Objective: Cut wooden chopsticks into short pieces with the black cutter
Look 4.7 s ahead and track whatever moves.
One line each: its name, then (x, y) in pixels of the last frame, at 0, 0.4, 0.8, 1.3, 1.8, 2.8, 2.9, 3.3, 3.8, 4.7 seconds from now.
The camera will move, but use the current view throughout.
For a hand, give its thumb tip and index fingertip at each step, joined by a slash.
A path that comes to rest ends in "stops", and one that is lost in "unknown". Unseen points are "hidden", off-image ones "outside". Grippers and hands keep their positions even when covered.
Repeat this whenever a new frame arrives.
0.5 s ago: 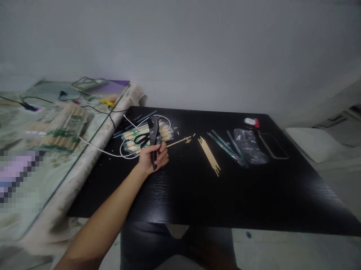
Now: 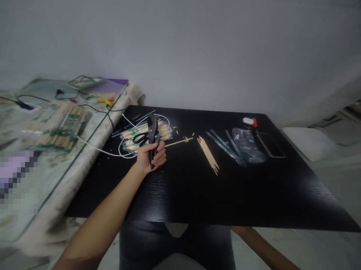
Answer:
black cutter: (152, 138) (156, 137) (163, 141) (164, 143) (164, 143) (171, 127) (177, 128) (183, 131) (182, 128) (179, 127)
single wooden chopstick: (175, 143) (180, 148) (184, 158) (184, 158) (184, 158) (184, 146) stops
single wooden chopstick: (210, 152) (210, 152) (210, 152) (211, 152) (212, 152) (185, 148) (185, 148) (188, 150) stops
left hand: (160, 143)/(157, 150) (161, 146)/(157, 152) (164, 150)/(158, 157) (165, 150)/(160, 159) (164, 151)/(161, 160) (181, 141)/(178, 138) (184, 142)/(182, 140) (188, 144)/(186, 144) (189, 142)/(184, 141) (186, 140)/(183, 142)

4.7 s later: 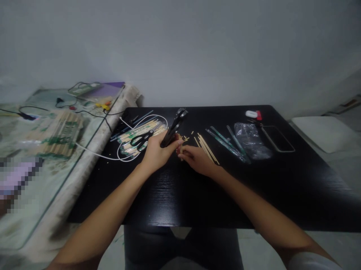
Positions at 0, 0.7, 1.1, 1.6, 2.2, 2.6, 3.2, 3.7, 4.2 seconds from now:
black cutter: (174, 127) (163, 132) (170, 140) (170, 142) (168, 143) (170, 150) (173, 155) (174, 154) (173, 158)
single wooden chopstick: (181, 149) (180, 147) (180, 150) (180, 149) (179, 148) (193, 164) (194, 164) (191, 157) (190, 163)
single wooden chopstick: (182, 152) (182, 151) (182, 154) (182, 154) (181, 154) (202, 167) hidden hidden hidden
left hand: (182, 140)/(180, 143) (158, 143)/(162, 127) (158, 151)/(162, 133) (151, 152)/(159, 138) (150, 151)/(154, 142) (172, 153)/(168, 154) (178, 159)/(170, 163) (177, 159)/(171, 161) (176, 161)/(175, 161)
right hand: (179, 155)/(177, 154) (177, 147)/(175, 149) (176, 148)/(174, 149) (177, 148)/(174, 149) (178, 149)/(175, 149) (190, 156)/(190, 154) (184, 153)/(184, 158) (185, 152)/(184, 159) (184, 157)/(185, 167)

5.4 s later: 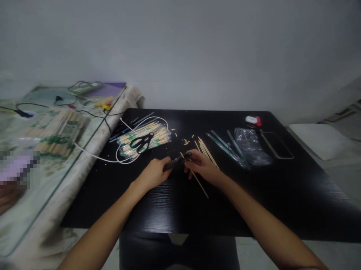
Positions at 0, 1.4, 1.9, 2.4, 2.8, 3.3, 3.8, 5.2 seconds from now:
black cutter: (174, 163) (167, 149) (166, 148) (166, 148) (166, 149) (166, 149) (167, 149) (170, 151)
single wooden chopstick: (195, 175) (200, 169) (200, 169) (195, 167) (196, 165) hidden hidden hidden
bunch of bare wooden chopsticks: (207, 154) (207, 154) (207, 154) (207, 154) (201, 155) (206, 161) (206, 157) (209, 153)
left hand: (171, 168)/(170, 170) (164, 156)/(162, 156) (164, 155)/(162, 156) (164, 154)/(163, 156) (164, 155)/(163, 156) (164, 155)/(163, 157) (165, 156)/(163, 157) (166, 158)/(164, 156)
right hand: (185, 163)/(185, 159) (185, 148)/(184, 137) (185, 153)/(186, 144) (185, 157)/(183, 154) (193, 161)/(195, 153) (203, 155)/(207, 149) (207, 156)/(206, 152) (197, 148)/(206, 155)

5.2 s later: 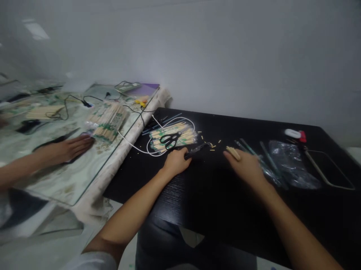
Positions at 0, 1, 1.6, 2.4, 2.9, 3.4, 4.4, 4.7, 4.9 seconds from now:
black cutter: (194, 151) (188, 150) (188, 153) (178, 141) (177, 139) (175, 138) (170, 139) stops
bunch of bare wooden chopsticks: (241, 160) (237, 167) (239, 166) stops
left hand: (189, 158)/(187, 155) (194, 159)/(191, 149) (196, 161)/(192, 152) (187, 144)/(183, 153) unknown
right hand: (224, 153)/(233, 162) (222, 158)/(225, 159) unknown

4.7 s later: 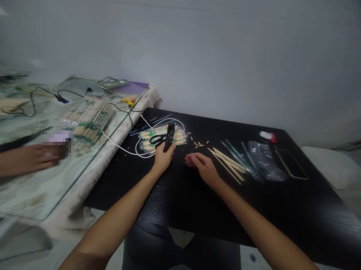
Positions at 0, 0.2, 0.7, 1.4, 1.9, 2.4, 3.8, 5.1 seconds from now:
black cutter: (169, 137) (170, 138) (181, 147) (179, 159) (174, 175) stops
black-handled scissors: (159, 140) (159, 140) (159, 140) (159, 140) (165, 142) (160, 139) (204, 143) (197, 146)
pair of wooden chopsticks: hidden hidden hidden hidden hidden hidden (214, 150) (231, 150)
clear and green chopstick wrapper: hidden hidden hidden hidden hidden hidden (214, 150) (231, 150)
left hand: (176, 143)/(173, 149) (177, 145)/(173, 150) (182, 151)/(181, 148) (179, 165)/(177, 156) (171, 146)/(168, 142) (157, 144)/(153, 139) (206, 160)/(198, 157) (188, 156)/(183, 158)
right hand: (192, 156)/(187, 157) (198, 179)/(193, 179) (202, 167)/(200, 163) (202, 175)/(199, 175) (202, 175)/(200, 176) (203, 176)/(200, 175) (212, 134)/(208, 131) (220, 133)/(216, 134)

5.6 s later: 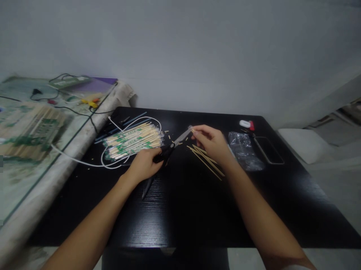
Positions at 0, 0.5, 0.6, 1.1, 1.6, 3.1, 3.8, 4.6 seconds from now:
black-handled scissors: (171, 147) (171, 147) (171, 147) (140, 141) (139, 144) stops
pair of wooden chopsticks: (206, 149) (206, 149) (206, 149) (200, 156) (184, 159) (180, 157) (179, 157) (154, 133)
clear and green chopstick wrapper: (206, 149) (206, 149) (206, 149) (200, 156) (184, 159) (182, 158) (183, 158) (205, 139)
left hand: (164, 159)/(158, 163) (165, 159)/(159, 163) (164, 158)/(157, 162) (142, 144)/(137, 140) (169, 154)/(171, 145) (166, 148)/(164, 148) (169, 149)/(165, 155) (128, 128)/(129, 140)
right hand: (193, 131)/(190, 131) (192, 132)/(190, 131) (193, 131)/(190, 131) (187, 136)/(185, 132) (170, 156)/(172, 158) (172, 156)/(179, 164) (172, 157)/(177, 164) (201, 138)/(201, 143)

